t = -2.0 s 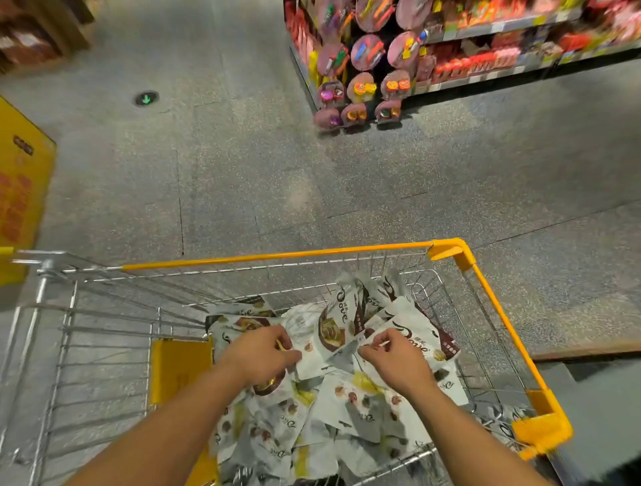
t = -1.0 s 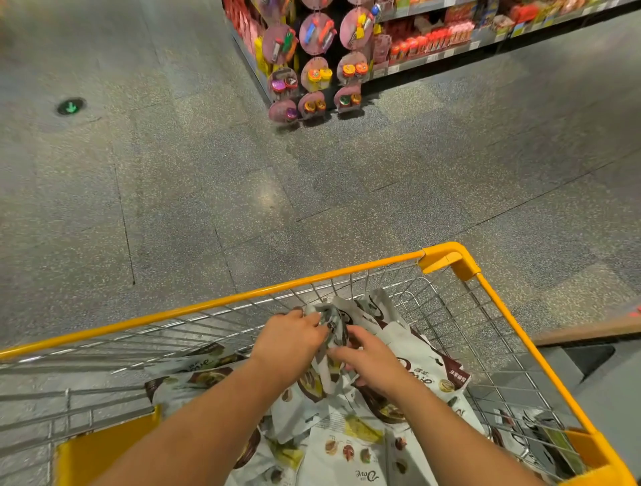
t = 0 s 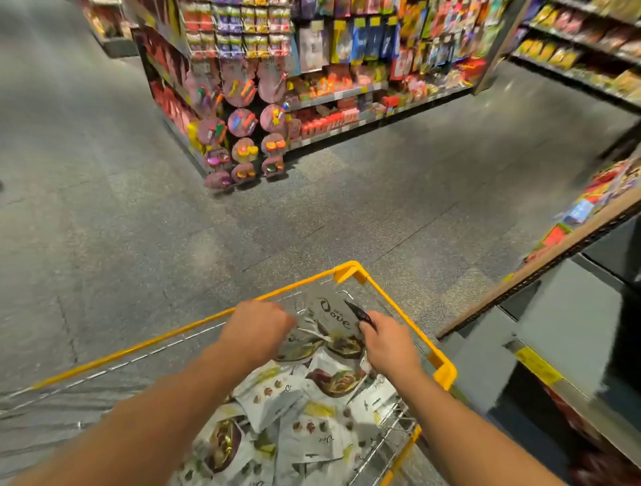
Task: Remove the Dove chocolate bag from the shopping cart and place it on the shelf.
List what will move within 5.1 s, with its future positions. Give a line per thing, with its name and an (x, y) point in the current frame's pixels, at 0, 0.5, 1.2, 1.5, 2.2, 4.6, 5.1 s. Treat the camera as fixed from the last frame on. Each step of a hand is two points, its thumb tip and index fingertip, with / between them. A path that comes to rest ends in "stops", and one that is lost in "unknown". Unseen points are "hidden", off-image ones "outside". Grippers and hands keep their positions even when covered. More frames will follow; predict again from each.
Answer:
white Dove chocolate bag: (295, 343) (508, 304) hidden hidden hidden outside outside
white Dove chocolate bag: (337, 321) (554, 301) hidden hidden hidden hidden hidden
left hand: (272, 325)/(280, 332) (467, 234)/(465, 237) unknown
right hand: (363, 321)/(361, 331) (624, 290)/(608, 304) unknown

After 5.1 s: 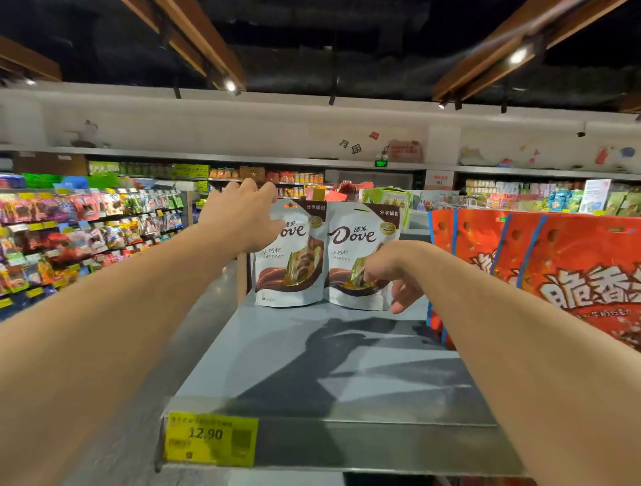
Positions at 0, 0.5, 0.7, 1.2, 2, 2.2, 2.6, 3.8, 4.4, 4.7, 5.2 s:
left hand: (285, 219)/(273, 194) (303, 304)/(268, 271) (267, 341)/(227, 312) unknown
right hand: (370, 276)/(382, 266) (350, 325)/(356, 315) (319, 377)/(329, 349) unknown

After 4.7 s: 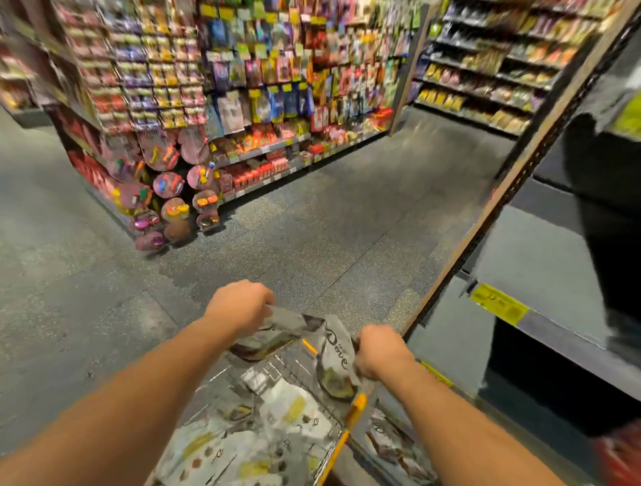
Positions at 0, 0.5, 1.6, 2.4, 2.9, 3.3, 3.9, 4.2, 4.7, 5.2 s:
white Dove chocolate bag: (268, 336) (416, 267) outside outside outside outside outside outside outside outside
white Dove chocolate bag: (338, 359) (534, 294) hidden outside outside outside outside outside outside outside
left hand: (269, 308)/(269, 307) (396, 164)/(391, 174) outside outside outside outside outside outside outside outside
right hand: (368, 357)/(365, 355) (598, 270)/(574, 256) unknown

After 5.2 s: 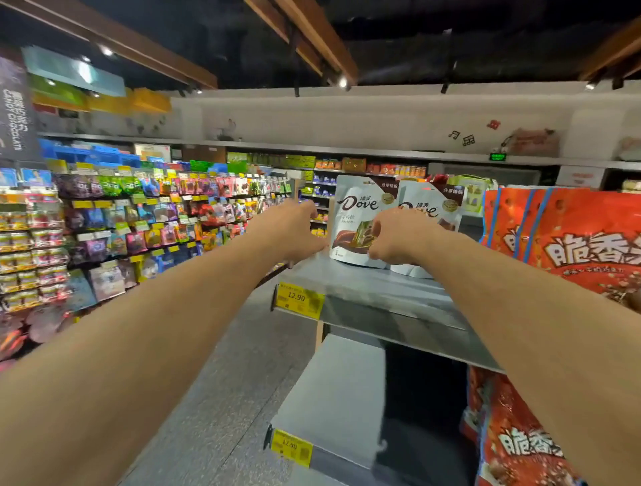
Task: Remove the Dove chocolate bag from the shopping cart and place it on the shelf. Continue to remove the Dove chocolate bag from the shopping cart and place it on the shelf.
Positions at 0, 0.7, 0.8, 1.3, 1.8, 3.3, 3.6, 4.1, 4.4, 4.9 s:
white Dove chocolate bag: hidden hidden hidden hidden hidden outside outside outside outside (134, 370)
white Dove chocolate bag: hidden outside outside outside outside outside outside outside (84, 483) (245, 363)
left hand: (328, 238)/(315, 212) outside outside outside outside outside outside outside outside (128, 290)/(136, 297)
right hand: (372, 246)/(376, 236) (106, 391)/(122, 353) (50, 433)/(77, 392) outside outside outside outside outside (130, 410)/(127, 412) (284, 277)/(282, 284)

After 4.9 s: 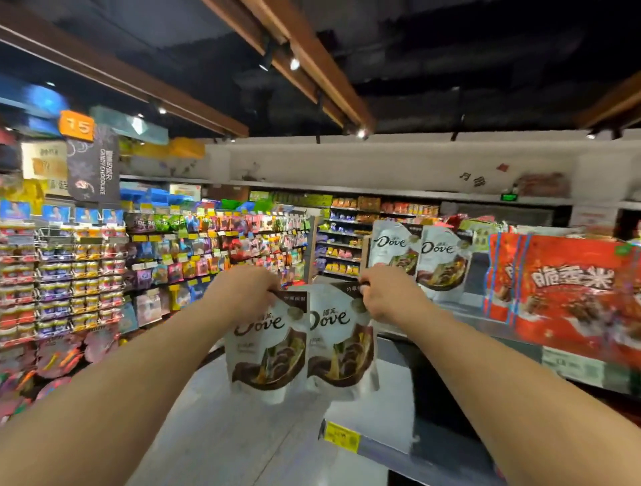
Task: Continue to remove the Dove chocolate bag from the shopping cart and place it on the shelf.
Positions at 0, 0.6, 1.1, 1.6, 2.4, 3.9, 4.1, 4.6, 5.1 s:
white Dove chocolate bag: (267, 344) (370, 289) (385, 255) (390, 250) (390, 258) stops
white Dove chocolate bag: (342, 339) (441, 293) (452, 257) (458, 252) (451, 260) (442, 267) stops
left hand: (273, 291)/(276, 297) (377, 236)/(375, 239) (391, 205)/(392, 205) (394, 214)/(397, 215) (397, 223)/(398, 225) (404, 229)/(404, 213) (400, 248)/(398, 232) (285, 301)/(275, 284) (38, 429)/(34, 398)
right hand: (364, 287)/(361, 292) (474, 239)/(466, 246) (491, 206)/(482, 210) (496, 208)/(492, 210) (485, 225)/(487, 230) (462, 246)/(470, 247) (453, 263)/(461, 267) (325, 309)/(332, 312) (95, 420)/(111, 415)

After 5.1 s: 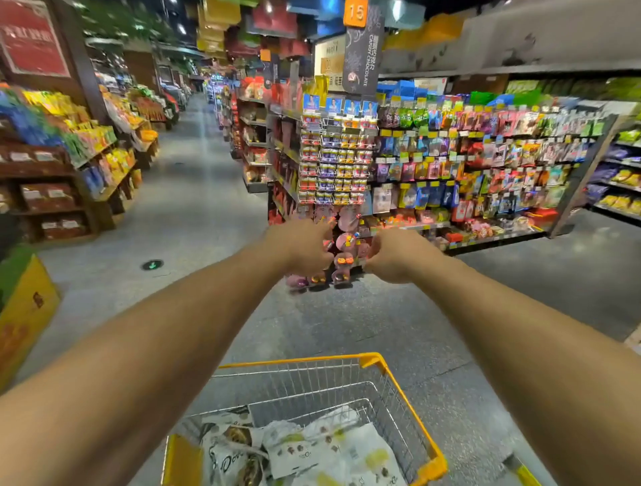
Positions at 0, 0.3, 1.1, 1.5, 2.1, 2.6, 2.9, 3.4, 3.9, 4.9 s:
white Dove chocolate bag: hidden outside outside outside outside outside (309, 485) (314, 388) (404, 332) outside
white Dove chocolate bag: (295, 451) (295, 451) (295, 451) (295, 451) (295, 451) (286, 434) (297, 425) (337, 374) (457, 337) outside
left hand: (334, 253)/(331, 232) (300, 309)/(298, 292) (320, 441)/(314, 430) outside outside outside (286, 459)/(295, 458) (310, 375)/(315, 375) (413, 298)/(420, 299) outside
right hand: (366, 263)/(375, 264) (318, 322)/(327, 321) (346, 444)/(346, 442) outside (311, 473)/(308, 455) (304, 479)/(297, 465) (317, 429)/(311, 422) (356, 370)/(349, 367) (484, 321)/(475, 313) outside

